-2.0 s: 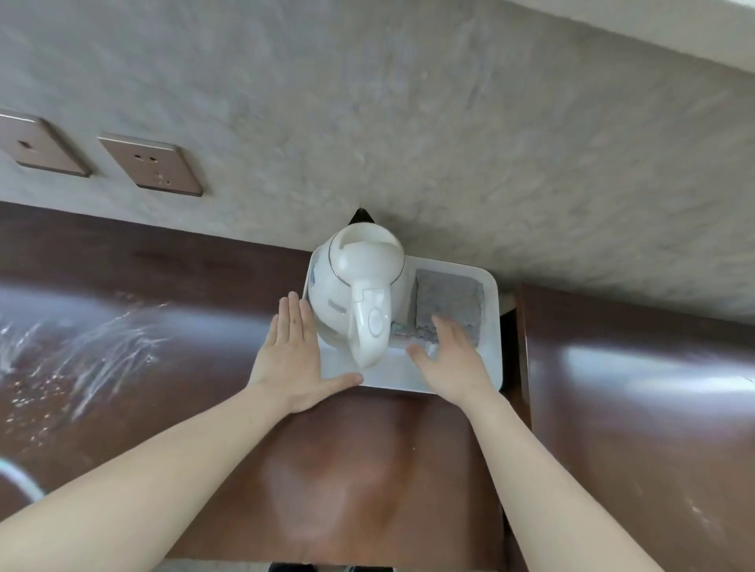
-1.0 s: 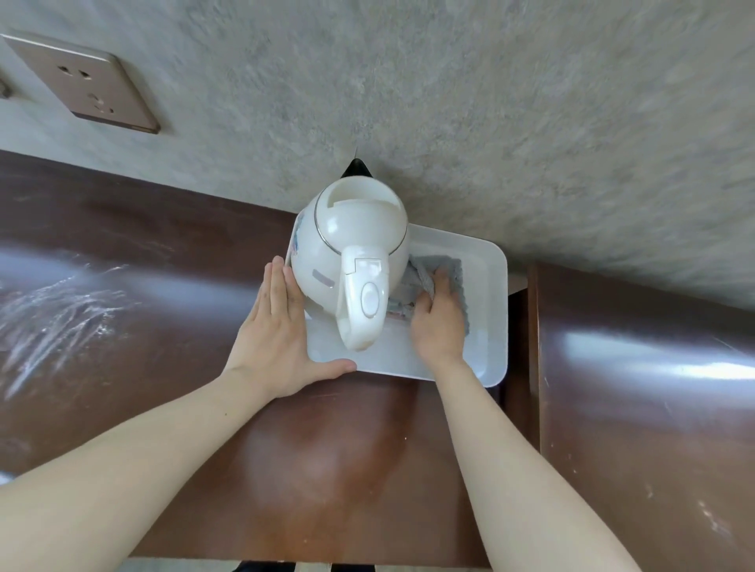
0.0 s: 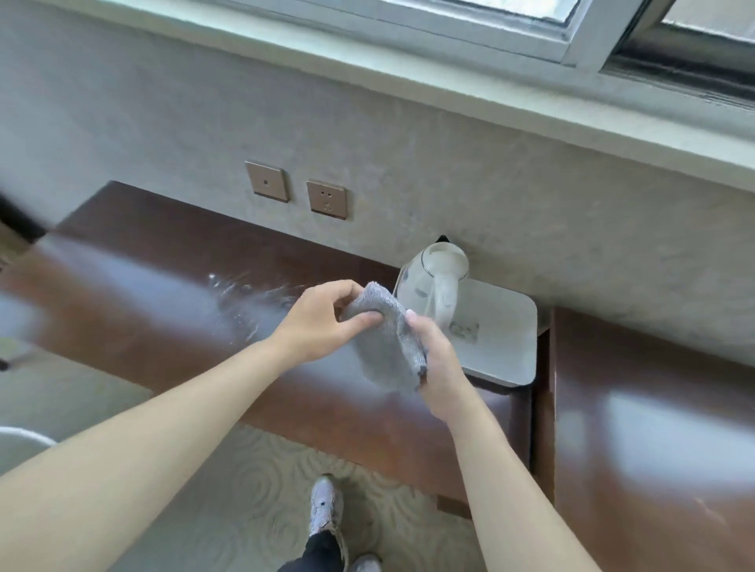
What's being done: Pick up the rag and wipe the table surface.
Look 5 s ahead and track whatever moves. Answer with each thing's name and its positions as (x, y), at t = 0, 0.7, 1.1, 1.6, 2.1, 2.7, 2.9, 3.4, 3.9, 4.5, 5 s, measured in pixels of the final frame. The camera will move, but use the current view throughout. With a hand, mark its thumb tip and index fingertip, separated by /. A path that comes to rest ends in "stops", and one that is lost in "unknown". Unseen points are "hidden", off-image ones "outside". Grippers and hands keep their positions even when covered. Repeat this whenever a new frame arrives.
grey rag: (383, 340) (210, 376) (195, 345) (315, 280) (344, 276) (291, 287) (275, 306) (302, 271) (265, 305) (287, 266) (248, 311)
left hand: (378, 319)/(371, 311) (221, 342)/(220, 339) (175, 320)/(180, 316) (201, 308)/(178, 280) (202, 311)/(180, 286) (200, 307)/(182, 283) stops
right hand: (402, 317)/(371, 321) (237, 329)/(220, 351) (236, 314)/(212, 324) (330, 267)/(316, 277) (329, 266)/(348, 261) (282, 290)/(283, 275) (266, 311)/(276, 294) (290, 268)/(300, 255) (262, 313)/(257, 294) (277, 264)/(284, 251) (237, 322)/(240, 302)

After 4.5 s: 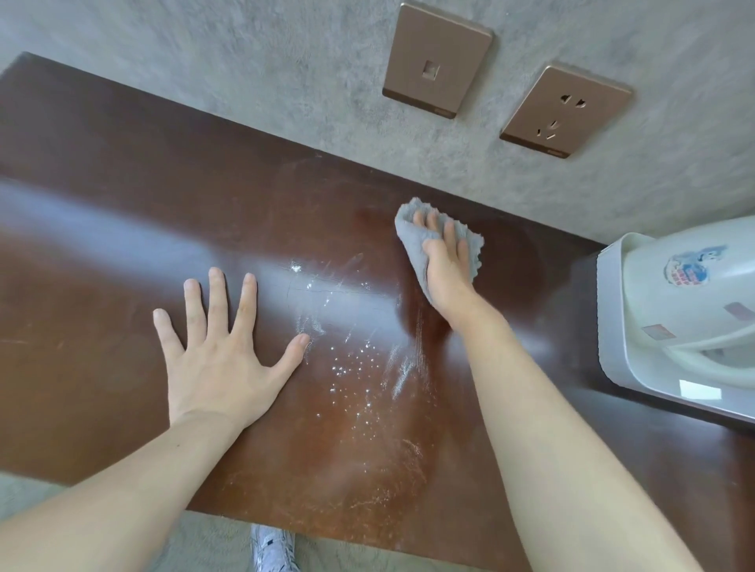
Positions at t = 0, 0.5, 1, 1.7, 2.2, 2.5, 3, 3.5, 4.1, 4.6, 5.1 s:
grey rag: (438, 245) (411, 349) (407, 320) (373, 337) (376, 273) (377, 220) (388, 396) (396, 359) (335, 469) (374, 316) (380, 220)
left hand: (299, 333)/(243, 280) (301, 333)/(244, 276) (301, 332)/(245, 279) (300, 333)/(245, 279) (300, 333)/(245, 280) (298, 331)/(242, 278) (294, 327)/(244, 276) (298, 332)/(245, 277) (284, 331)/(248, 284) (256, 267)/(217, 212) (258, 265)/(220, 212)
right hand: (427, 244)/(416, 211) (397, 374)/(381, 325) (373, 341)/(397, 291) (339, 362)/(363, 308) (346, 286)/(369, 241) (351, 226)/(358, 195) (372, 395)/(362, 360) (369, 369)/(394, 324) (299, 489)/(336, 429) (342, 324)/(387, 284) (368, 232)/(365, 189)

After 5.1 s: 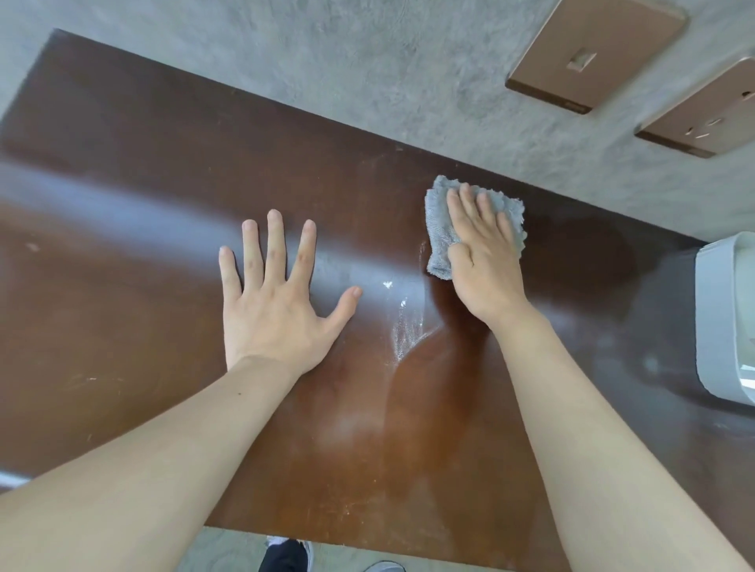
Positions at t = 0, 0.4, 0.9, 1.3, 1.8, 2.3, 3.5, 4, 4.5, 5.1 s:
grey rag: (474, 226) (422, 346) (436, 250) (410, 238) (398, 418) (402, 183) (478, 206) (409, 409) (411, 235) (398, 464)
left hand: (351, 285)/(302, 223) (351, 284)/(302, 222) (344, 281)/(299, 224) (332, 276)/(301, 223) (335, 276)/(301, 225) (335, 276)/(296, 222) (336, 280)/(298, 223) (336, 282)/(297, 224) (336, 279)/(298, 221) (334, 318)/(310, 257)
right hand: (464, 242)/(455, 190) (412, 379)/(397, 312) (399, 265)/(428, 215) (375, 257)/(395, 206) (352, 442)/(389, 383) (371, 189)/(383, 148) (454, 217)/(477, 180) (368, 445)/(398, 384) (375, 245)/(408, 203) (358, 493)/(387, 430)

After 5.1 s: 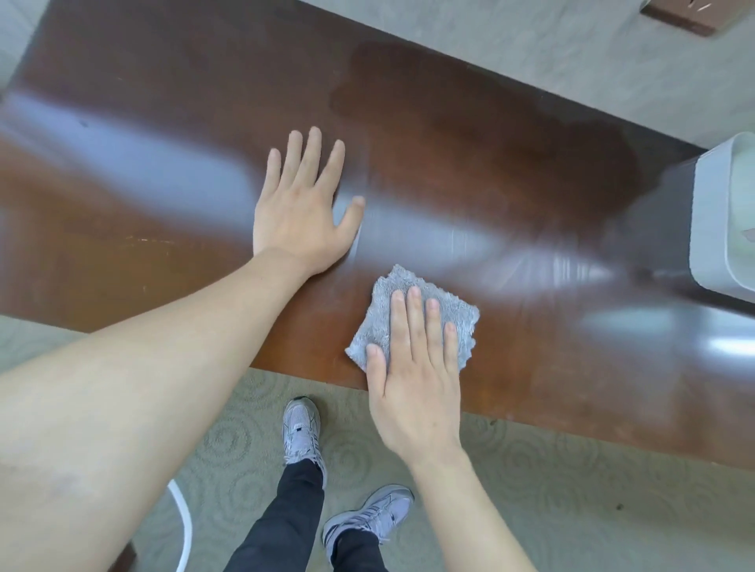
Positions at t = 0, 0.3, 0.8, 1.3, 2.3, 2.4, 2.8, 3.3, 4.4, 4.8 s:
grey rag: (413, 323) (481, 220) (578, 328) (605, 321) (621, 354) (630, 327) (662, 166) (591, 376) (598, 281) (600, 141)
left hand: (355, 195)/(332, 142) (384, 250)/(376, 198) (512, 286)/(507, 232) (532, 277)/(516, 216) (520, 278)/(509, 219) stops
right hand: (378, 346)/(403, 297) (448, 231)/(476, 192) (545, 324)/(586, 299) (570, 326)/(605, 297) (581, 356)/(618, 334) (599, 327)/(627, 304) (631, 171)/(663, 146) (555, 377)/(585, 353) (560, 290)/(591, 255) (569, 128)/(605, 110)

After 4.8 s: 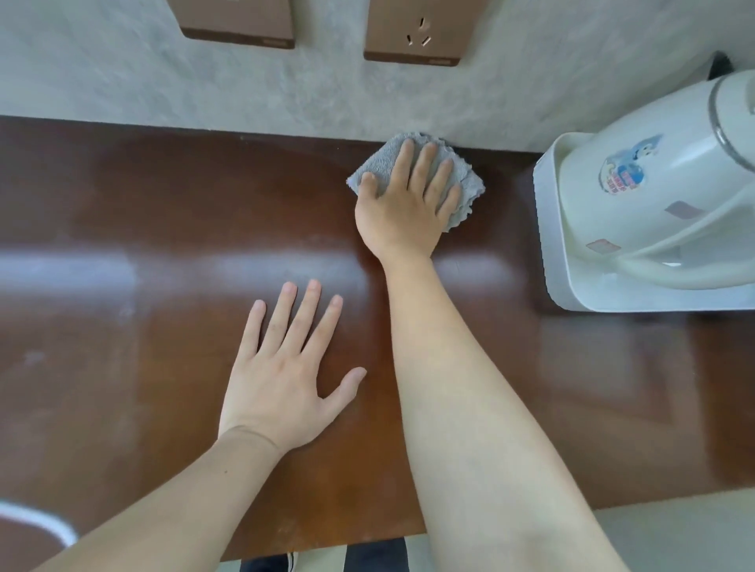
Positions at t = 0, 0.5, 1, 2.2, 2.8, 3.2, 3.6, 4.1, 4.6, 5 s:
grey rag: (416, 180) (466, 196) (307, 187) (332, 175) (453, 427) (459, 219) (485, 435) (491, 271) (508, 320) (436, 198)
right hand: (376, 177)/(414, 145) (437, 204)/(461, 164) (276, 213)/(284, 162) (316, 202)/(307, 153) (420, 463)/(434, 403) (424, 235)/(447, 196) (444, 462)/(469, 412) (452, 288)/(484, 252) (468, 334)/(504, 295) (404, 230)/(413, 182)

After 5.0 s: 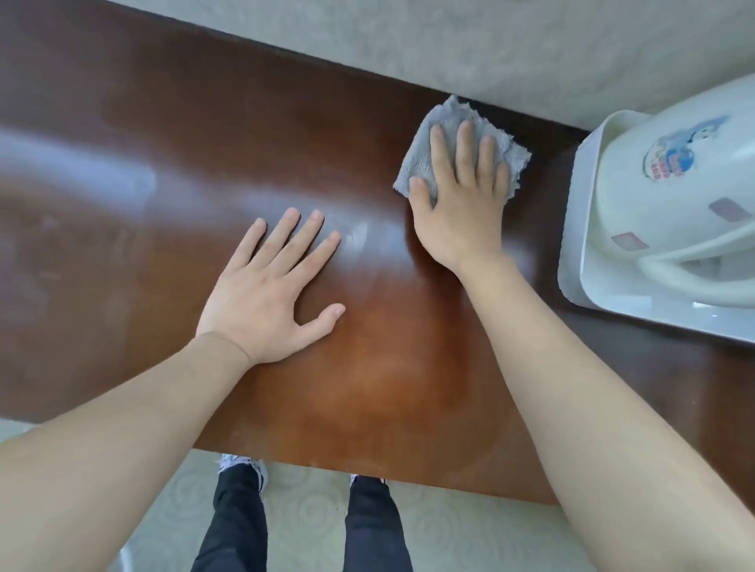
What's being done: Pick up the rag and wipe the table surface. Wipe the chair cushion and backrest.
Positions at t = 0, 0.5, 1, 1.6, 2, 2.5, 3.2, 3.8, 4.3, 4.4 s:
grey rag: (461, 153) (403, 365) (282, 530) hidden hidden hidden outside outside outside outside
left hand: (335, 298)/(328, 227) (344, 304)/(325, 222) outside/(178, 468) unknown
right hand: (420, 180)/(441, 132) (399, 396)/(366, 362) (316, 452)/(258, 449) unknown

